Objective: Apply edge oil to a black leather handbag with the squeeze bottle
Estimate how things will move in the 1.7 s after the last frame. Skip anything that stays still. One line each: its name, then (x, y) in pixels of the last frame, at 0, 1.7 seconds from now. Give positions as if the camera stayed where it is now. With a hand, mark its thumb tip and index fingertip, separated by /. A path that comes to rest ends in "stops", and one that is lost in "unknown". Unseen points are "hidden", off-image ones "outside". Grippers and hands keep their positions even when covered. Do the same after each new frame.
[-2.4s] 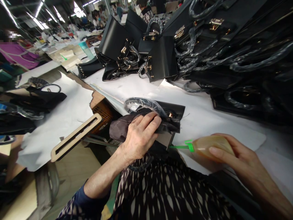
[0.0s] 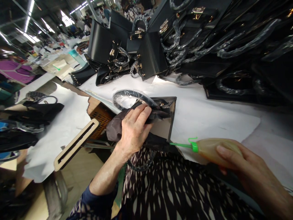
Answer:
squeeze bottle with green nozzle: (217, 152) (226, 125)
left hand: (150, 119)/(153, 109) (149, 114)/(148, 103)
right hand: (218, 145)/(213, 146) (230, 120)/(225, 121)

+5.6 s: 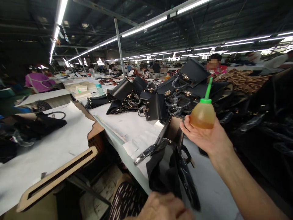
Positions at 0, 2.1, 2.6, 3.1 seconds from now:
squeeze bottle with green nozzle: (203, 115) (223, 119) (226, 120) (231, 128)
black leather handbag with tan interior: (170, 158) (184, 153) stops
left hand: (186, 218)/(182, 217) (180, 135)/(171, 128) (171, 131)/(172, 130) (176, 130)/(171, 129)
right hand: (209, 113)/(198, 113) (230, 117)/(218, 113) (233, 116)/(218, 114) (241, 125)/(227, 120)

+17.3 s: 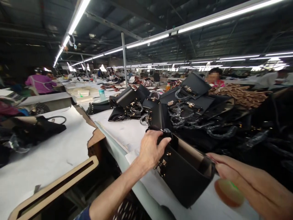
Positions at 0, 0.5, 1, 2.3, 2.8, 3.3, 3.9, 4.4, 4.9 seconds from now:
black leather handbag with tan interior: (183, 170) (183, 173) (184, 172) (182, 168) (180, 167) (183, 168) (177, 162) (179, 164) (177, 167)
left hand: (169, 139)/(165, 137) (170, 146)/(169, 145) (167, 141)/(168, 145) (170, 150)/(166, 143) (165, 143)/(164, 141) (168, 141)/(166, 137) (148, 139)/(150, 135) (176, 145)/(166, 139) unknown

